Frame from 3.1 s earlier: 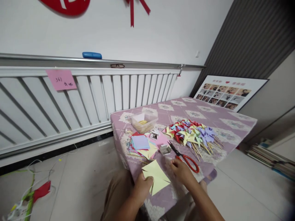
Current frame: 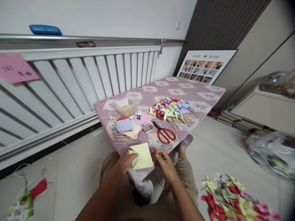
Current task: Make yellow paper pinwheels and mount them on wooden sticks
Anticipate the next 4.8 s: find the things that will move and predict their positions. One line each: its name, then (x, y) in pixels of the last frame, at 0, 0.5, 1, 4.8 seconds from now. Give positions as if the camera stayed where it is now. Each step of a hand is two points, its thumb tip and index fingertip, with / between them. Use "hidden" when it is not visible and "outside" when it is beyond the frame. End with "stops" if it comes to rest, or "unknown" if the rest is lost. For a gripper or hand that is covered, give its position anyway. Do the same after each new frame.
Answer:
right hand: (155, 153)/(156, 155) (147, 164)/(146, 162) (144, 168)/(142, 165) (143, 161)/(143, 158)

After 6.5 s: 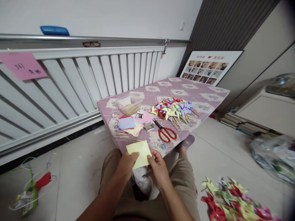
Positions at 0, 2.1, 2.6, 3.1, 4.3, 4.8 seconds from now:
yellow paper square (pinwheel): (139, 153) (141, 158) (141, 158) (144, 160) (147, 154) (147, 155)
right hand: (147, 154)/(147, 153) (146, 162)/(149, 167) (145, 161)/(149, 166) (143, 159)/(141, 157) (147, 153)/(146, 149) (146, 153)/(145, 150)

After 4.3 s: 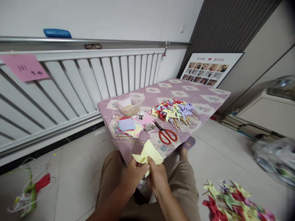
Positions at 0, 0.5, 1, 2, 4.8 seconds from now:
yellow paper square (pinwheel): (147, 156) (147, 157) (142, 157) (143, 162) (139, 161)
right hand: (147, 155)/(146, 151) (147, 156)/(146, 152) (153, 154)/(153, 152) (147, 168)/(146, 172) (147, 163)/(144, 161)

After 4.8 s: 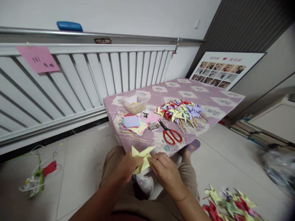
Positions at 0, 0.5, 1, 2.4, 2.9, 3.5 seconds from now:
yellow paper square (pinwheel): (143, 158) (142, 159) (142, 158) hidden (141, 139) (141, 140)
right hand: (151, 161)/(147, 158) (150, 163)/(145, 160) (149, 163)/(145, 160) (152, 140)/(151, 142) (156, 133)/(154, 136) (154, 127)/(153, 128)

